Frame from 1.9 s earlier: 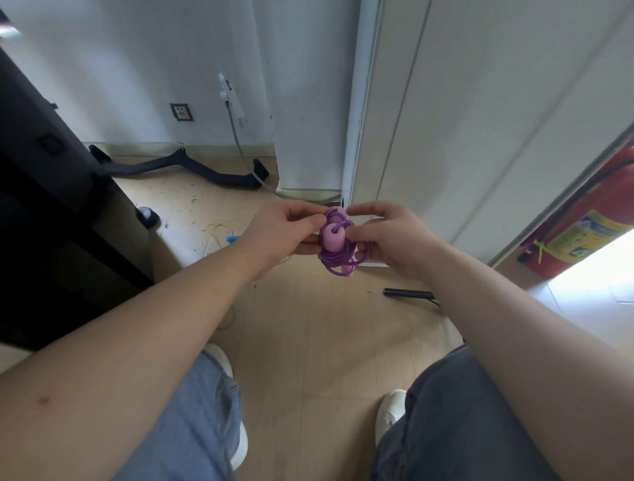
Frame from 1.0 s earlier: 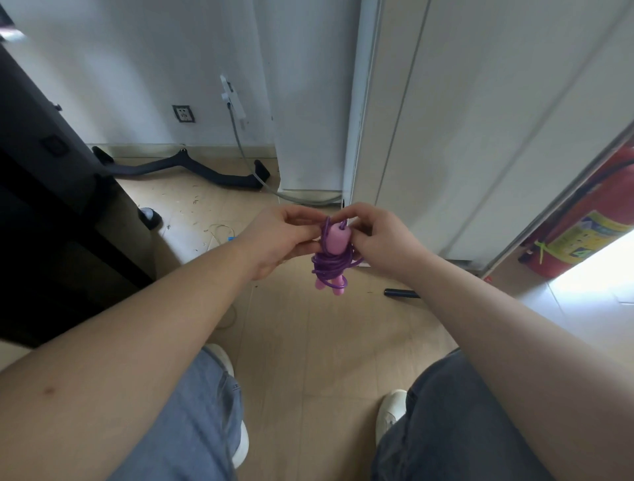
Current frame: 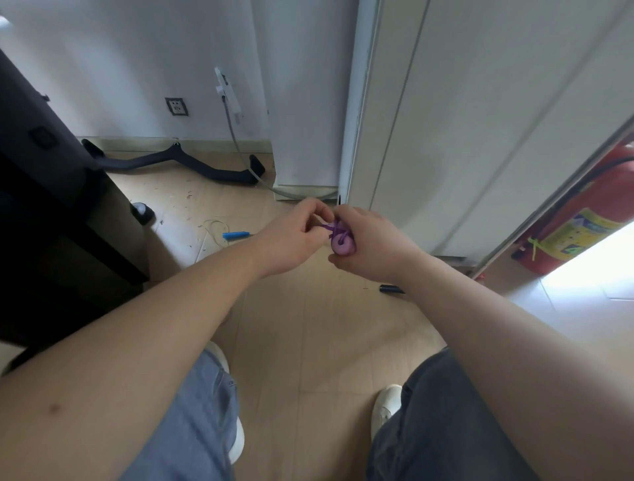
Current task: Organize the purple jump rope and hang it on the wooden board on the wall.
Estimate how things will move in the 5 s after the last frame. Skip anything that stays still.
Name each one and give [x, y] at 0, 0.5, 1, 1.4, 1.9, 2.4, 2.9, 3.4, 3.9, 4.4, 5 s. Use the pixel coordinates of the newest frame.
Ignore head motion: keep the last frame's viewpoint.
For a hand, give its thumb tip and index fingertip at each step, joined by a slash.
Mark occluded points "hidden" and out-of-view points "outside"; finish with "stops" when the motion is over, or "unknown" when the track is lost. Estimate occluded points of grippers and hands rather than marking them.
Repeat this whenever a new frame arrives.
purple jump rope with pink handles: [342, 241] [351, 249] [327, 290] [336, 282] [331, 249] [289, 183] outside outside outside outside outside
left hand: [323, 229]/[333, 222] [324, 248]/[328, 236] [319, 243]/[333, 236] [331, 249]/[338, 228] [329, 208]/[333, 206] [270, 151]/[277, 156] outside outside outside outside outside
right hand: [333, 257]/[328, 220] [354, 250]/[349, 236] [316, 276]/[324, 265] [345, 270]/[338, 270] [334, 220]/[332, 221] [290, 154]/[288, 155] outside outside outside outside outside

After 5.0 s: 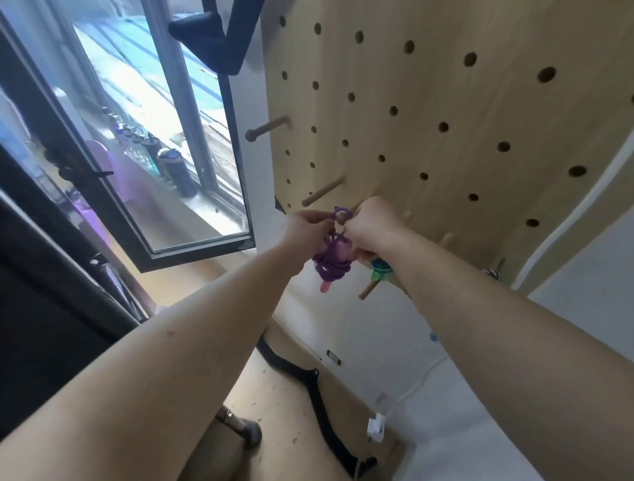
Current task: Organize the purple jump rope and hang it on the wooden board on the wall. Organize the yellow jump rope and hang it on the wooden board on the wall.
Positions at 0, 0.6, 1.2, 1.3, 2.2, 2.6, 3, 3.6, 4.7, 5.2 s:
purple jump rope with pink handles: [333, 257] [355, 242] [339, 259] [339, 259] hidden hidden hidden hidden hidden hidden
left hand: [327, 222]/[336, 216] [332, 209]/[342, 207] [264, 335]/[273, 318] [245, 388]/[258, 368] outside outside outside outside outside outside
right hand: [346, 221]/[347, 231] [363, 211]/[365, 213] [309, 317]/[303, 301] [290, 379]/[285, 357] outside outside outside outside outside outside

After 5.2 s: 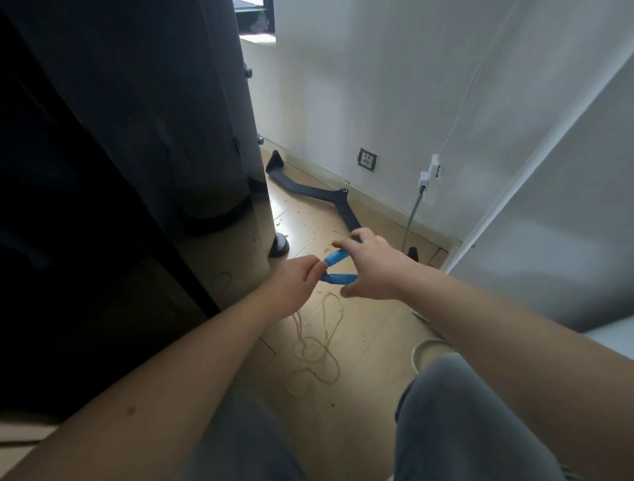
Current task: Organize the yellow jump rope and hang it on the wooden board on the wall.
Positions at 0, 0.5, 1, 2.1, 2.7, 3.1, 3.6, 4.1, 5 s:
yellow jump rope with blue handles: [327, 274] [328, 292] [346, 272] [374, 282] [375, 290] [382, 297] [371, 315] [370, 296] [374, 303]
left hand: [323, 260]/[323, 275] [307, 242]/[301, 270] [334, 278]/[337, 289] [362, 294]/[359, 318] [349, 279]/[345, 302] [381, 302]/[359, 319] [358, 283]/[342, 307] [373, 296]/[348, 309] [373, 300]/[348, 322]
right hand: [341, 286]/[333, 239] [341, 307]/[343, 309] [341, 275]/[348, 283] [383, 286]/[383, 287] [370, 293]/[374, 304] [393, 300]/[391, 300] [362, 316]/[372, 326] [375, 301]/[372, 303] [381, 307]/[380, 305]

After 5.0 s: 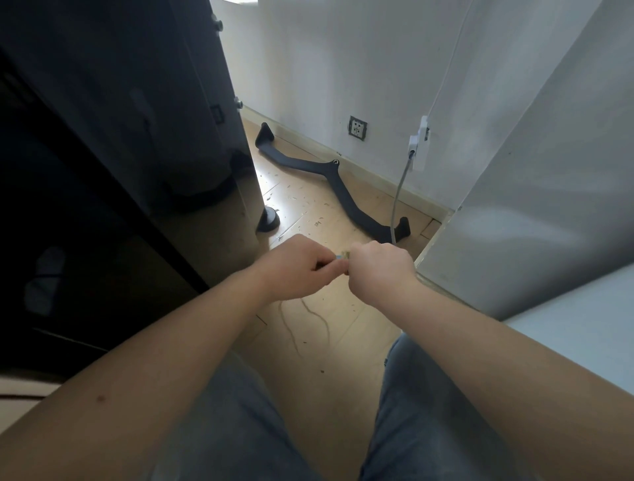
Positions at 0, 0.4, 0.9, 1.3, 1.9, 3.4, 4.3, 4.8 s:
yellow jump rope with blue handles: [344, 257] [332, 257] [343, 251] [324, 295] [350, 268] [339, 285] [338, 276] [340, 278]
left hand: [347, 257]/[322, 281] [315, 223]/[305, 255] [335, 267]/[315, 289] [340, 245]/[311, 272] [350, 278]/[324, 290] [336, 262]/[334, 274] [325, 272]/[325, 256] [329, 262]/[329, 261]
right hand: [359, 267]/[358, 265] [338, 265]/[338, 261] [361, 262]/[362, 261] [330, 298]/[333, 298] [362, 277]/[366, 277] [350, 282]/[353, 279] [340, 260]/[334, 254] [347, 259]/[341, 259]

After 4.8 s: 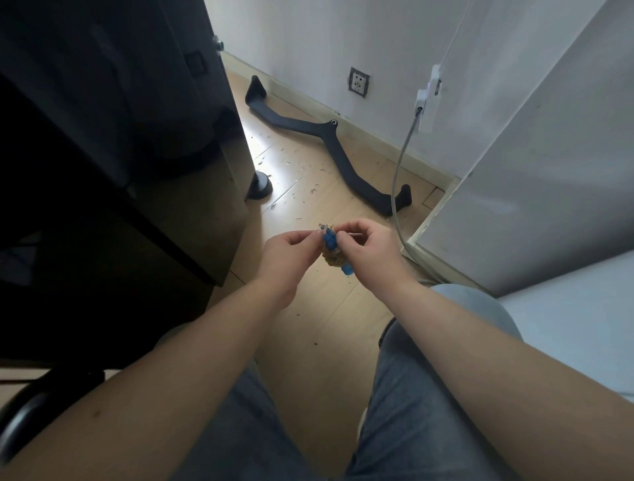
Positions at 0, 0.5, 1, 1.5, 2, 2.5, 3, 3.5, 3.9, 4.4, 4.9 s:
yellow jump rope with blue handles: [334, 252] [331, 265] [335, 273] [338, 281] [342, 277] [342, 270] [338, 279] [337, 270] [334, 200] hidden hidden
left hand: [322, 233]/[323, 232] [325, 243]/[329, 240] [322, 246]/[328, 248] [323, 253]/[332, 260] [312, 237]/[321, 251] [317, 222]/[327, 244] [312, 227]/[315, 219] [308, 217]/[308, 209] [302, 139]/[298, 127] unknown
right hand: [342, 230]/[335, 230] [334, 241]/[326, 238] [326, 253]/[320, 238] [329, 260]/[323, 253] [324, 259]/[322, 250] [330, 248]/[324, 241] [327, 259]/[315, 251] [315, 237]/[317, 241] [304, 151]/[303, 156] unknown

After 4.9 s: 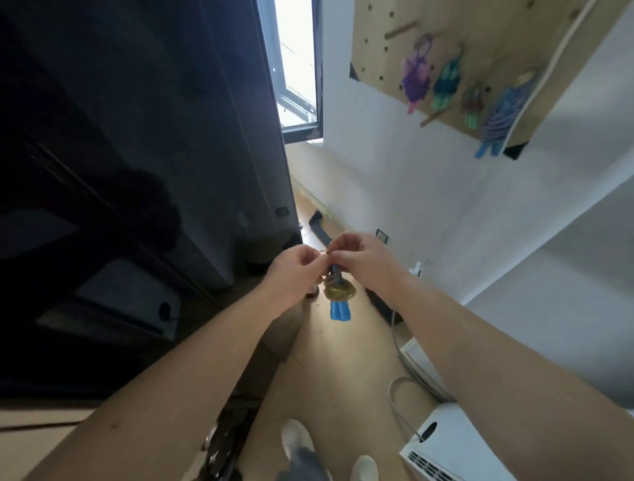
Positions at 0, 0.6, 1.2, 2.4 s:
yellow jump rope with blue handles: [339, 289] [342, 170] [386, 77] [404, 48]
left hand: [330, 254]/[327, 261] [343, 129]/[341, 126] [383, 53]/[384, 52] [382, 30]/[387, 30]
right hand: [330, 254]/[327, 255] [357, 139]/[354, 141] [400, 47]/[400, 48] [412, 22]/[413, 26]

